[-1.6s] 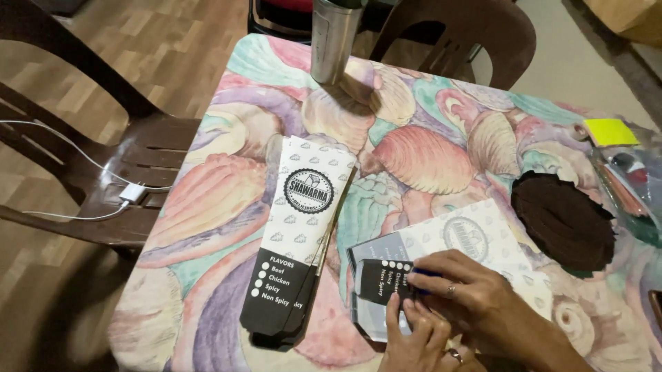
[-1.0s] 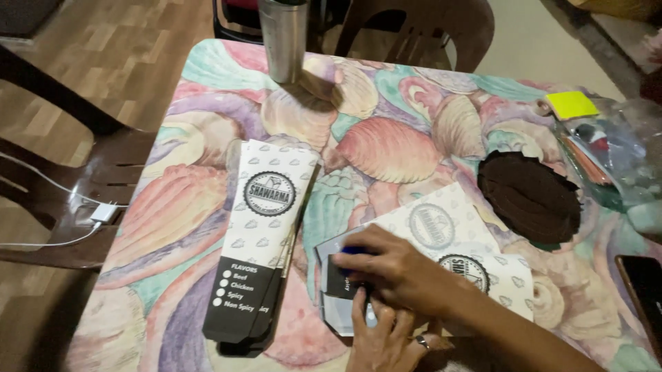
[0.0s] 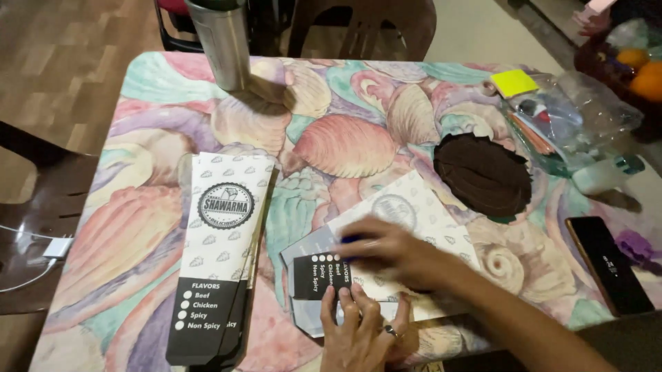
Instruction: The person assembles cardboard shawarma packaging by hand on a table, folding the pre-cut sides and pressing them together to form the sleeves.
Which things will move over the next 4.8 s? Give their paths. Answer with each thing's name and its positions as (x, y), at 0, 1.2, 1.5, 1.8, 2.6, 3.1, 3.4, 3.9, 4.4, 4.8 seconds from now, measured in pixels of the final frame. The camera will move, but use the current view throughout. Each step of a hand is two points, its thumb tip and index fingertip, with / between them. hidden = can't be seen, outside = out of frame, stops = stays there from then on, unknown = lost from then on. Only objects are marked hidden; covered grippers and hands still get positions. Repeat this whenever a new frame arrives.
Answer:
small jar with blue lid: (352, 243) (490, 258) (482, 299) (492, 292) (513, 266) (504, 260) (495, 243) hidden hidden hidden
left hand: (380, 313)/(403, 295) outside/(403, 296) (370, 318)/(385, 288) (359, 318)/(376, 288) (380, 314)/(383, 303) (425, 362)/(403, 294) (409, 330)/(404, 297) (395, 308)/(403, 294) (411, 329)/(403, 299) (416, 337)/(406, 308)
right hand: (353, 265)/(333, 255) (481, 263)/(472, 246) (468, 317)/(462, 292) (478, 305)/(473, 285) (480, 318)/(474, 303) (493, 274)/(490, 262) (478, 256)/(483, 238) (301, 278)/(294, 266) (458, 249)/(455, 235) (289, 279)/(283, 273)

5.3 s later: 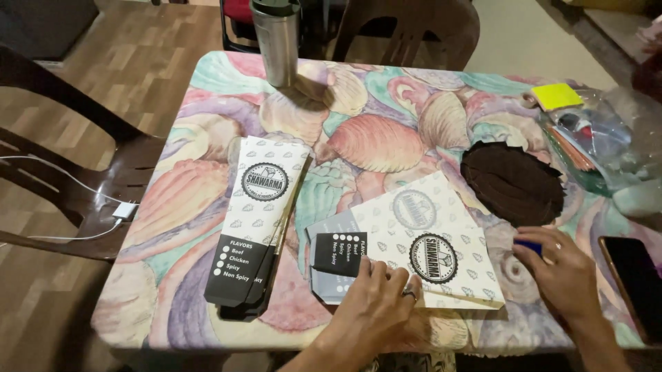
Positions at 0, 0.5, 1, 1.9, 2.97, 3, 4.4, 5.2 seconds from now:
printed cardboard shawarma sleeve: (408, 260) (372, 212) (259, 209) (255, 214) stops
printed cardboard shawarma sleeve: (391, 219) (391, 219) (391, 219) (399, 248) (402, 247) (401, 247) (403, 246) (404, 253)
left hand: (387, 307)/(412, 278) (314, 217)/(346, 179) (285, 228)/(242, 217) (380, 318)/(380, 296) (376, 304)/(378, 297) (378, 304)/(378, 299) (372, 304)/(377, 290) (340, 300)/(333, 298)
right hand: (514, 248)/(518, 241) (518, 254)/(519, 241) (510, 257)/(528, 234) (437, 316)/(434, 296) (423, 308)/(427, 300) (423, 308)/(428, 300) (400, 305)/(402, 290) (386, 310)/(381, 302)

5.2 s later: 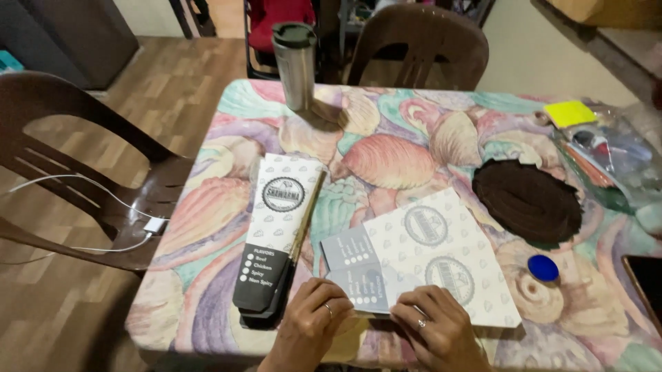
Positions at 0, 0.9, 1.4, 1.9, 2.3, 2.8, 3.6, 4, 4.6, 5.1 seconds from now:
left hand: (353, 304)/(347, 302) (347, 293)/(338, 300) (347, 294)/(337, 304) (348, 300)/(362, 304) (370, 306)/(367, 301) (387, 310)/(385, 297) (400, 322)/(400, 296) (431, 348)/(422, 294) (421, 333)/(428, 298) (437, 367)/(433, 299)
right hand: (398, 317)/(393, 309) (392, 305)/(393, 302) (391, 301)/(395, 302) (389, 301)/(395, 301) (399, 298)/(410, 299) (422, 299)/(426, 299) (426, 303)/(433, 302) (447, 303)/(453, 300) (471, 304)/(474, 305) (463, 305)/(476, 305)

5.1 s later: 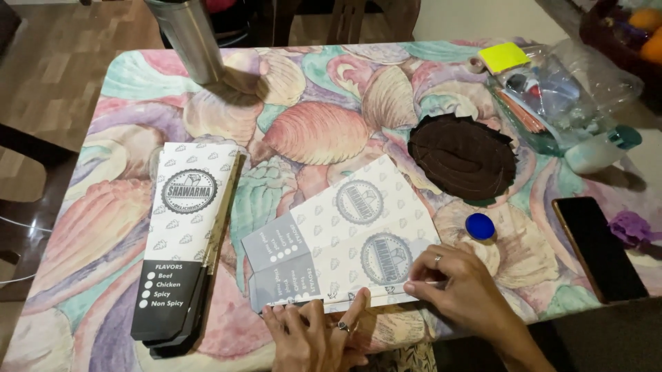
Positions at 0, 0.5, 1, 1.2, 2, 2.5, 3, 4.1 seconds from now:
small jar with blue lid: (480, 227) (480, 227) (481, 228) (416, 282) (440, 287) (454, 287) (432, 290) (298, 302)
printed cardboard shawarma sleeve: (346, 241) (345, 239) (344, 241) (344, 240) (344, 240) (344, 239) (343, 242) (334, 245)
left hand: (382, 355)/(368, 290) (379, 350)/(365, 291) (348, 323)/(366, 288) (371, 354)/(367, 288) (333, 318)/(363, 286) (334, 320)/(366, 284) (344, 324)/(363, 287) (353, 349)/(307, 293)
right hand: (402, 288)/(415, 286) (426, 283)/(434, 281) (465, 237)/(477, 233) (406, 305)/(404, 287) (434, 312)/(428, 292) (445, 307)/(444, 287) (428, 309)/(424, 295) (314, 323)/(304, 270)

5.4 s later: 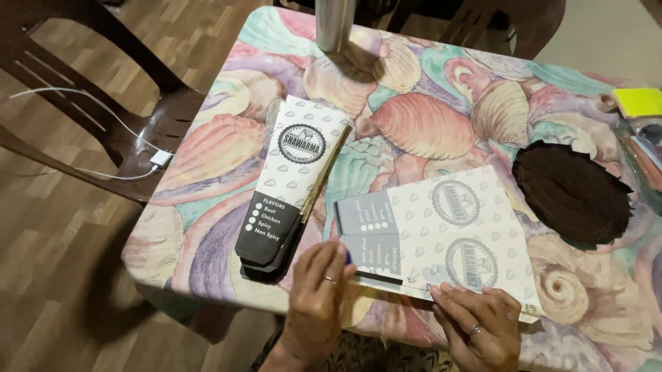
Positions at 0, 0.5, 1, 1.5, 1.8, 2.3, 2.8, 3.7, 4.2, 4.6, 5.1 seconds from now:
small jar with blue lid: (344, 257) (313, 249) stops
printed cardboard shawarma sleeve: (429, 238) (433, 232) (433, 234) (440, 228) (465, 204) (434, 229) (438, 233) (446, 249) (443, 252) (443, 251) (437, 247)
left hand: (354, 271)/(345, 248) (350, 273)/(363, 260) (339, 284)/(352, 272) (423, 307)/(410, 291) (421, 302)/(404, 288) (420, 298)/(400, 258) (423, 291)/(403, 256) (368, 259)/(383, 248) (370, 259)/(380, 251) (356, 267)/(371, 252) (368, 260)/(372, 250)
right hand: (435, 303)/(437, 291) (436, 295)/(434, 283) (432, 292)/(437, 284) (442, 285)/(440, 281) (471, 264)/(467, 270) (433, 254)/(440, 258) (427, 175)/(433, 174) (418, 273)/(416, 262) (486, 309)/(484, 296) (499, 318)/(495, 296) (488, 310)/(492, 296)

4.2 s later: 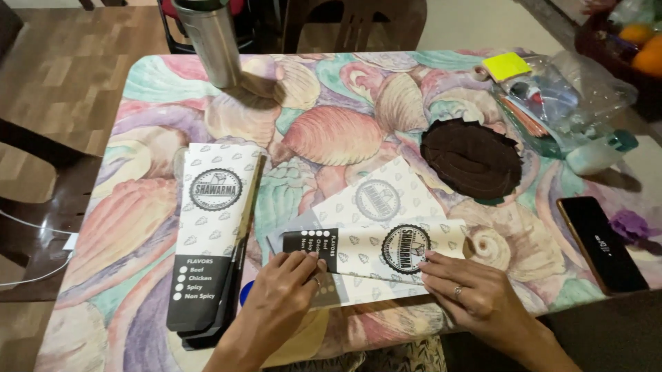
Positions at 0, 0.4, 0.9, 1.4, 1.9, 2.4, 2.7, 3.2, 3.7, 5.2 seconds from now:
small jar with blue lid: (247, 295) (247, 295) (247, 295) (247, 295) (247, 295) (247, 295) (247, 295) (247, 295) (247, 295) (414, 218)
left hand: (316, 282)/(322, 271) (307, 294)/(317, 273) (312, 285)/(314, 274) (315, 290)/(315, 268) (322, 292)/(334, 272) (321, 290)/(324, 285) (327, 289)/(331, 280) (352, 300)/(350, 266) (362, 302)/(367, 268) (370, 302)/(365, 266)
right hand: (428, 293)/(422, 282) (443, 296)/(432, 278) (430, 293)/(429, 280) (443, 297)/(438, 285) (448, 299)/(424, 282) (444, 300)/(421, 281) (445, 296)/(420, 281) (447, 288)/(403, 275) (451, 281)/(427, 277) (414, 238)/(411, 224)

